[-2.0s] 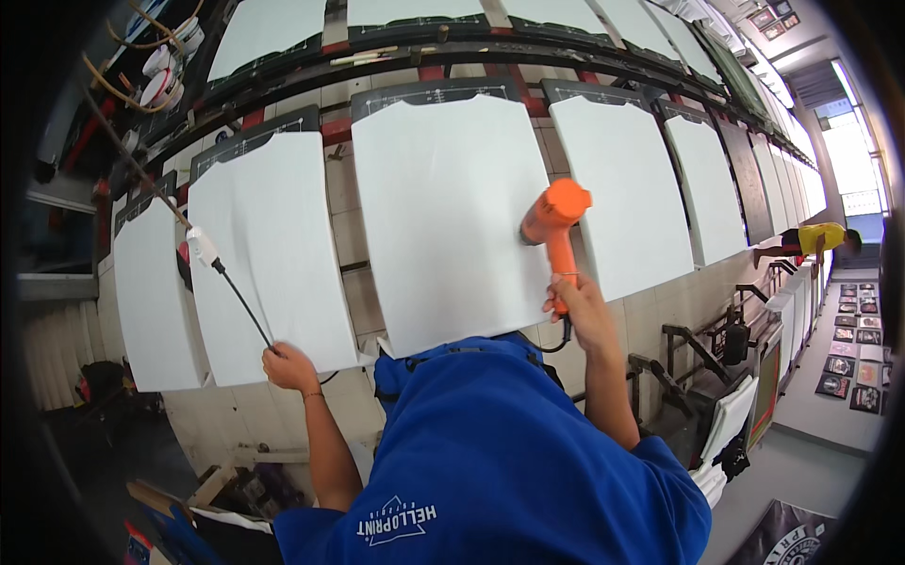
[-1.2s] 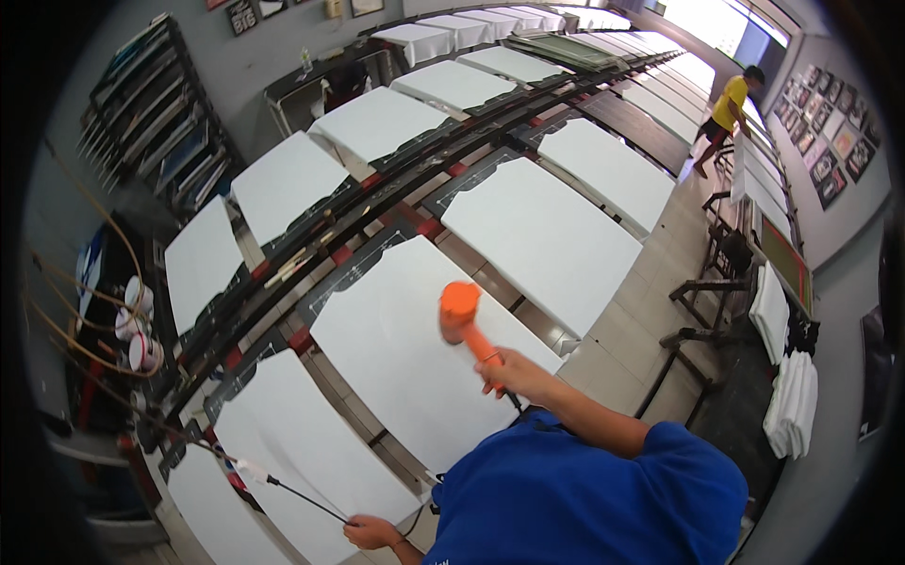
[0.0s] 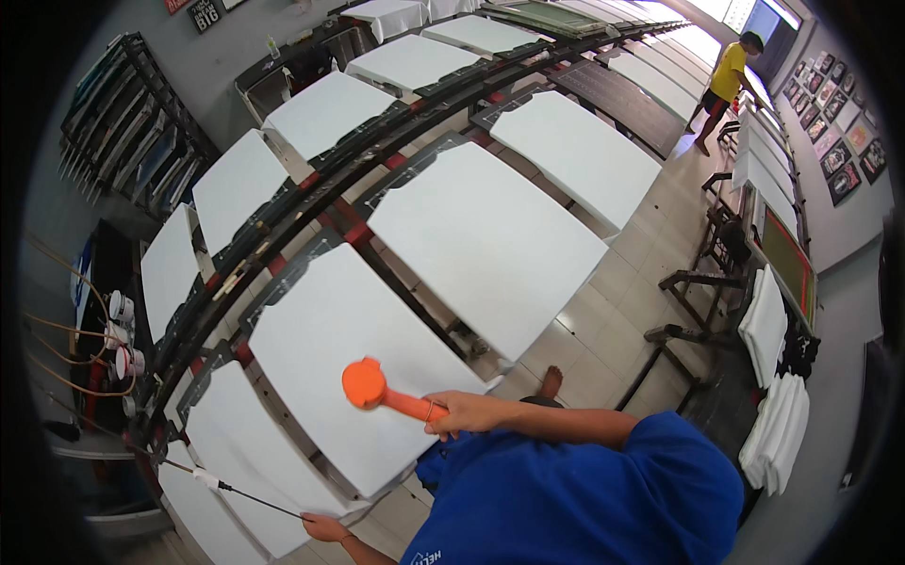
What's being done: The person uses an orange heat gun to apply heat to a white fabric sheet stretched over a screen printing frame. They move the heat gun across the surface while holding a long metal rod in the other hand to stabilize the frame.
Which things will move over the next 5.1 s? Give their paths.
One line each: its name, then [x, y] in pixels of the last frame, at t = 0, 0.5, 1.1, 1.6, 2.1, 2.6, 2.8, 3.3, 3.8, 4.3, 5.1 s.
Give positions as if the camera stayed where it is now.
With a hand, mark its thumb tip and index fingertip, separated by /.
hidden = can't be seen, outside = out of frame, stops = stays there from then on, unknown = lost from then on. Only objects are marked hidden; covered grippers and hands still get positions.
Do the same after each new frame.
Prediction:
orange heat gun: [379, 391] [531, 256] [450, 152] [403, 185] [398, 185] [404, 191] [414, 192] [417, 177] [415, 165] [426, 157] [422, 203]
black power cord with white socket: [225, 486] [288, 409] [301, 439] [309, 453] stops
left hand: [300, 513]/[307, 514] [403, 416]/[414, 425] [409, 422]/[413, 426] [414, 431]/[413, 437] stops
right hand: [424, 430]/[423, 422] [556, 308]/[538, 302] [496, 158]/[491, 180] [432, 194]/[441, 204] [428, 197]/[439, 203] [439, 200]/[448, 206] [450, 203]/[460, 210] [451, 188]/[460, 196] [447, 179]/[454, 188] [457, 174]/[463, 183] [462, 216]/[467, 223]

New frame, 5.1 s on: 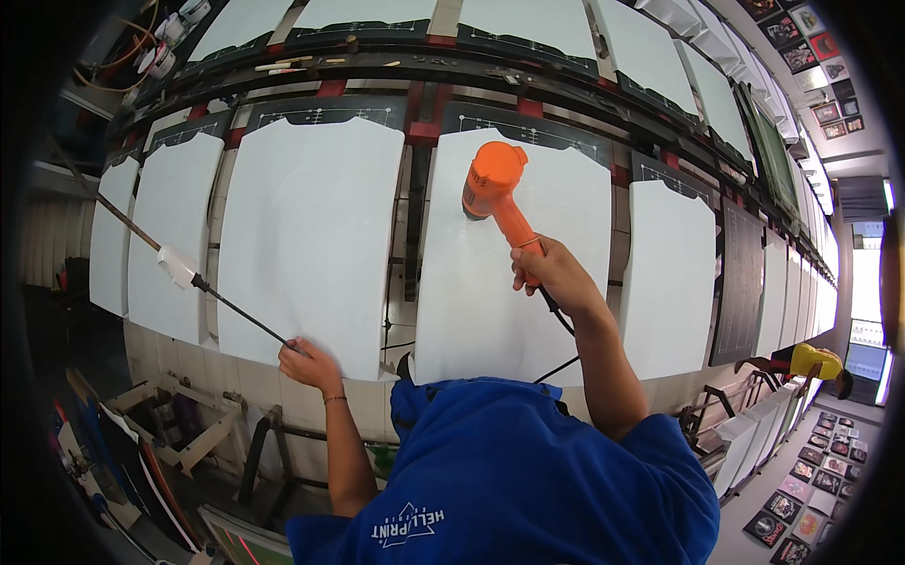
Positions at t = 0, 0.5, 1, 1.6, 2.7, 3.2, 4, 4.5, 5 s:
orange heat gun: [496, 191] [491, 206] [547, 190] [560, 172] [580, 182] [613, 197] [625, 186] [611, 189] [614, 199]
right hand: [513, 251]/[513, 256] [519, 268]/[518, 273] [557, 252]/[554, 259] [568, 228]/[565, 237] [585, 236]/[582, 244] [613, 246]/[608, 254] [620, 228]/[610, 234] [617, 235]/[604, 239] [619, 247]/[606, 249]

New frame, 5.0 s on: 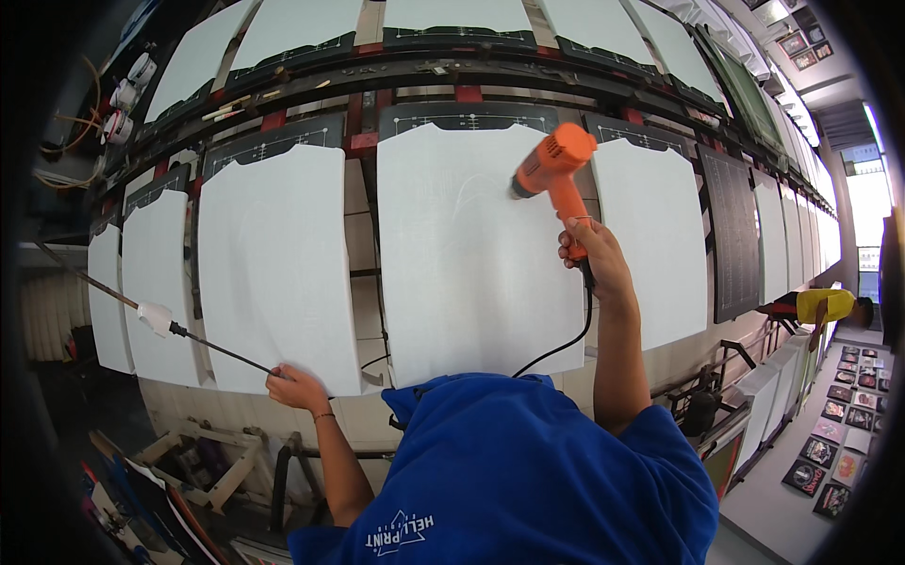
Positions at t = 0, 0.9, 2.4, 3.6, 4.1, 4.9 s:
orange heat gun: [559, 168] [561, 191] [531, 227] [444, 256] [581, 243] [504, 253]
black power cord with white socket: [178, 329] [177, 328] [177, 324] [183, 308] [176, 317] [173, 316]
left hand: [282, 366]/[281, 370] [281, 365]/[279, 371] [281, 365]/[279, 370] [287, 362]/[282, 364] [266, 370]/[260, 364] [268, 366]/[250, 364]
right hand: [572, 218]/[562, 223] [573, 247]/[561, 246] [542, 289]/[533, 291] [464, 319]/[468, 321] [575, 293]/[567, 291] [516, 315]/[511, 319]

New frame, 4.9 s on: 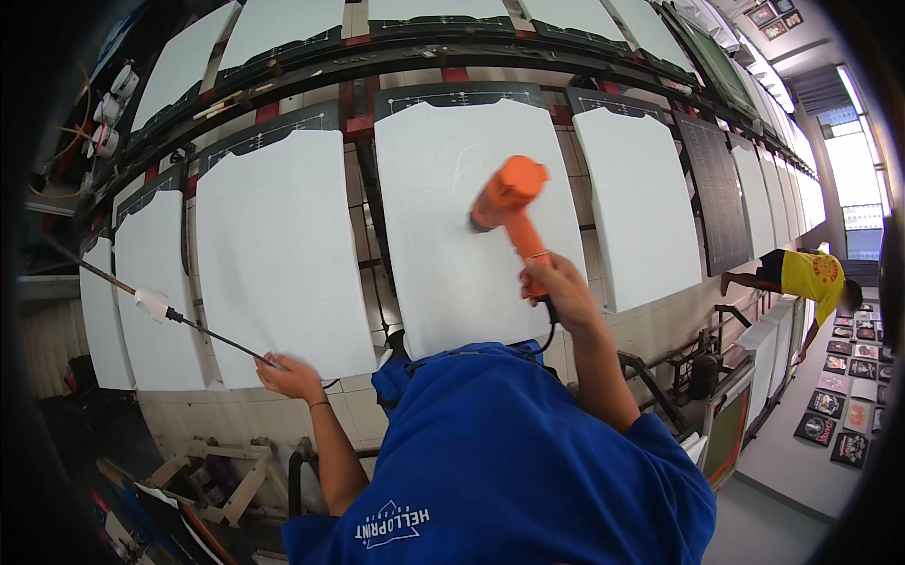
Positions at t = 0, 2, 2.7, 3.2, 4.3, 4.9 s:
orange heat gun: [511, 203] [477, 230] [600, 224] [485, 239] [548, 237] [535, 245]
right hand: [529, 260]/[523, 267] [504, 289]/[500, 292] [611, 270]/[601, 273] [514, 301]/[509, 302] [569, 294]/[559, 296] [561, 302]/[553, 304]

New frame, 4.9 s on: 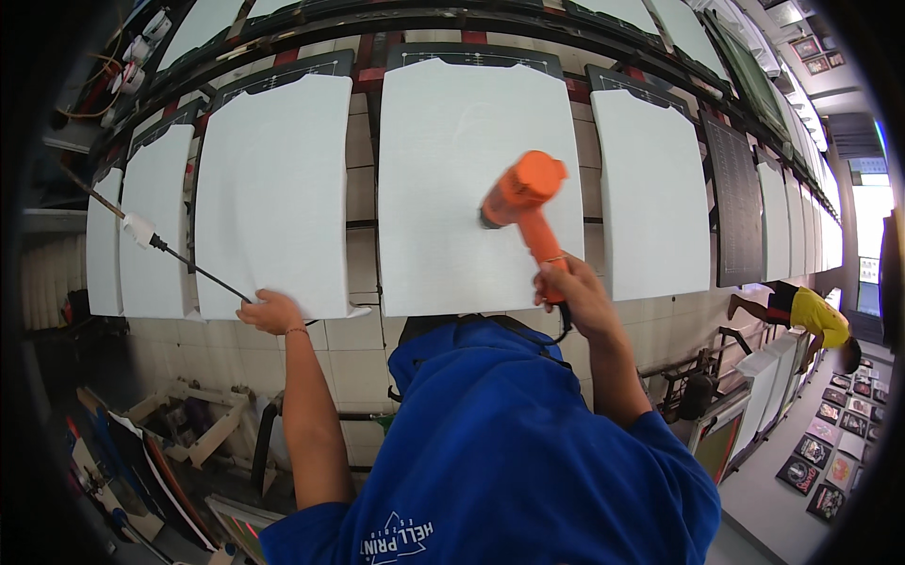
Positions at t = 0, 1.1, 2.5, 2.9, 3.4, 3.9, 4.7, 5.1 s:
orange heat gun: [525, 199] [479, 207] [429, 241] [460, 211] [479, 217] [494, 222] [519, 218] [530, 234]
left hand: [256, 292]/[243, 301] [257, 291]/[245, 300] [260, 293]/[248, 298] [261, 293]/[245, 300] [262, 293]/[241, 302] [261, 293]/[241, 303] [268, 302]/[271, 298] [281, 296]/[276, 296]
right hand: [545, 265]/[537, 269] [507, 275]/[498, 274] [459, 311]/[463, 316] [475, 284]/[478, 290] [500, 291]/[500, 296] [515, 294]/[515, 301] [549, 282]/[548, 287] [570, 295]/[569, 298]

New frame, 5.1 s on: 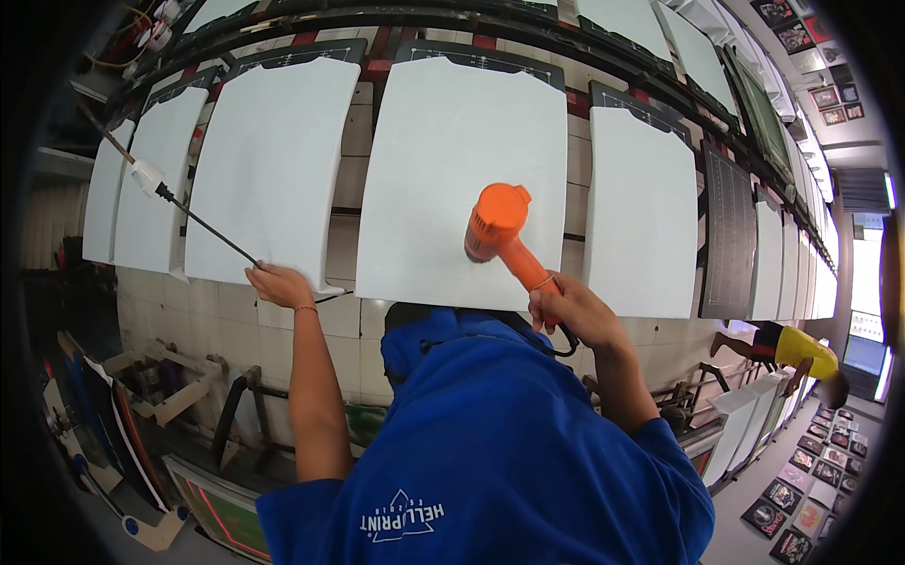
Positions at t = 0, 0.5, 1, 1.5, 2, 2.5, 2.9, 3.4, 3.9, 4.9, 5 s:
orange heat gun: [499, 229] [507, 232] [531, 222] [547, 230] [558, 242] [550, 226] [571, 238] [563, 207] [454, 206] [411, 196] [444, 194]
right hand: [532, 292]/[532, 297] [541, 295]/[539, 299] [554, 289]/[550, 290] [563, 298]/[557, 298] [577, 308]/[570, 308] [566, 290]/[562, 295] [583, 301]/[574, 300] [574, 266]/[566, 270] [485, 270]/[480, 276] [433, 267]/[433, 266] [463, 267]/[460, 265]

